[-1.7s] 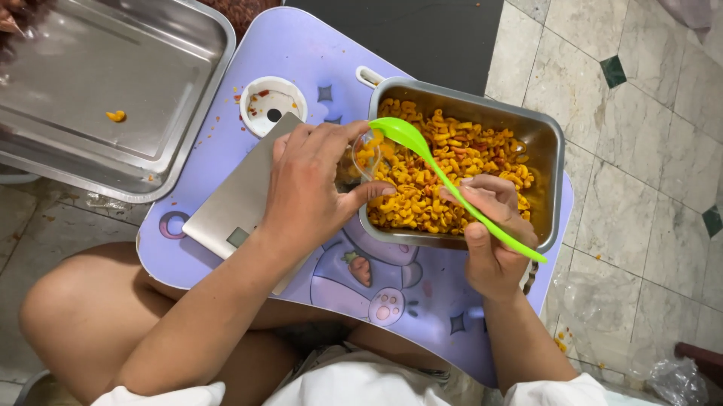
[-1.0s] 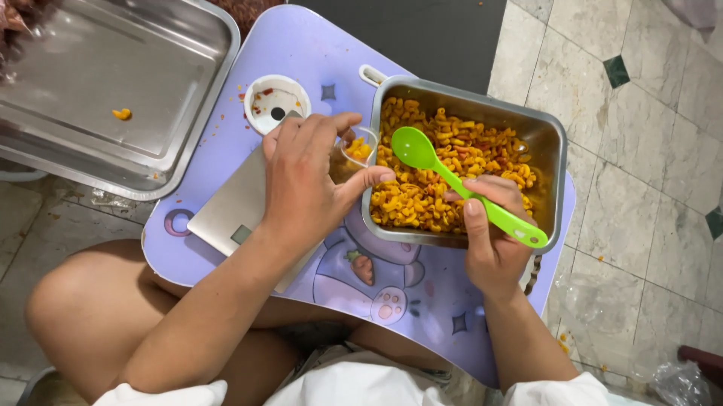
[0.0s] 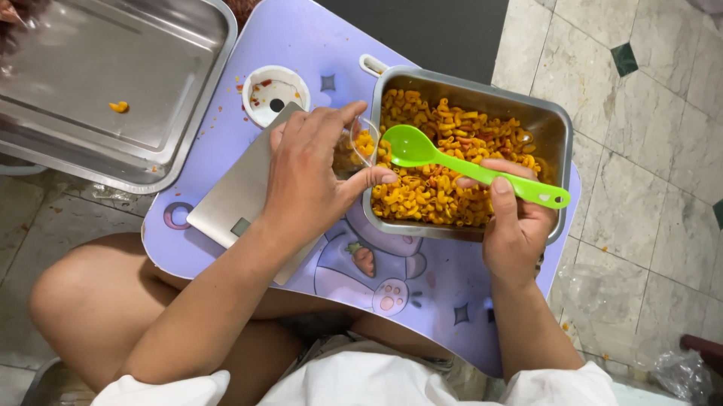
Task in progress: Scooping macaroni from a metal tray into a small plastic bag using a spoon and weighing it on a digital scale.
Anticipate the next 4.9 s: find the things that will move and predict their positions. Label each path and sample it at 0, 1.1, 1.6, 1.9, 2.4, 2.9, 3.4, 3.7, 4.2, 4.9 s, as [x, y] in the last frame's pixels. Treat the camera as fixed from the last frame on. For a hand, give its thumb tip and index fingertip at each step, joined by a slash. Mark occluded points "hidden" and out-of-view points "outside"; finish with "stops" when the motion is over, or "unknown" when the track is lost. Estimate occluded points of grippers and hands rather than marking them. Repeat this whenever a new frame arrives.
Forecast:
green plastic spoon: [465, 168] [475, 168] [465, 180] [457, 165] [474, 170] [478, 169] [447, 191] [439, 195] [443, 204] [445, 205]
right hand: [496, 181]/[482, 167] [494, 209]/[489, 179] [493, 194]/[480, 179] [477, 193]/[467, 170] [505, 186]/[492, 170] [510, 207]/[502, 175] [468, 235]/[462, 203] [458, 242]/[456, 212] [465, 250]/[458, 222] [457, 250]/[447, 219]

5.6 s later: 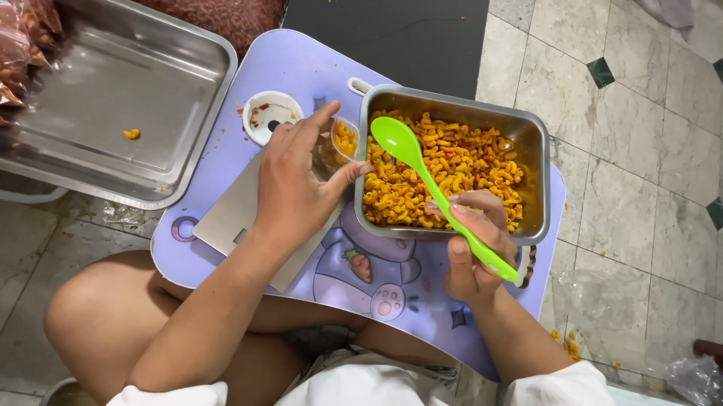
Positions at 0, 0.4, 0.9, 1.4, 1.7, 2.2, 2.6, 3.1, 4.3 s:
green plastic spoon: [438, 197] [440, 200] [427, 205] [429, 207] [430, 209] [421, 204] [424, 206] [429, 209] [452, 223]
small clear plastic bag of macaroni: [337, 145] [329, 157] [306, 162] [299, 145] [168, 73] [199, 66] [200, 67] [208, 69] [208, 69]
left hand: [369, 168]/[336, 105] [353, 180]/[331, 119] [312, 189]/[298, 142] [298, 171]/[290, 124] [177, 75]/[159, 79] [213, 83]/[182, 65] [210, 91]/[155, 59] [246, 169]/[203, 119] [249, 282]/[253, 269]
right hand: [460, 240]/[451, 210] [457, 234]/[450, 206] [444, 236]/[441, 208] [445, 236]/[441, 208] [446, 238]/[441, 210] [436, 232]/[434, 205] [439, 232]/[436, 207] [447, 239]/[442, 211] [461, 240]/[449, 212]

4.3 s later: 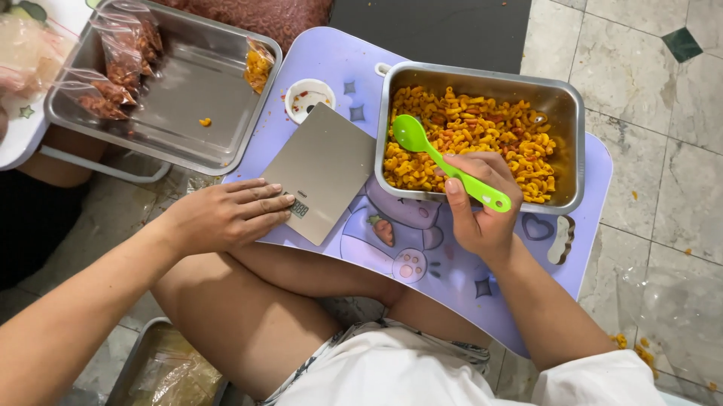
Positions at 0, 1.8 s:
green plastic spoon: [445, 165] [477, 168]
left hand: [279, 223]/[284, 215] [23, 101]/[7, 116]
right hand: [452, 179]/[443, 156] [476, 180]/[466, 160]

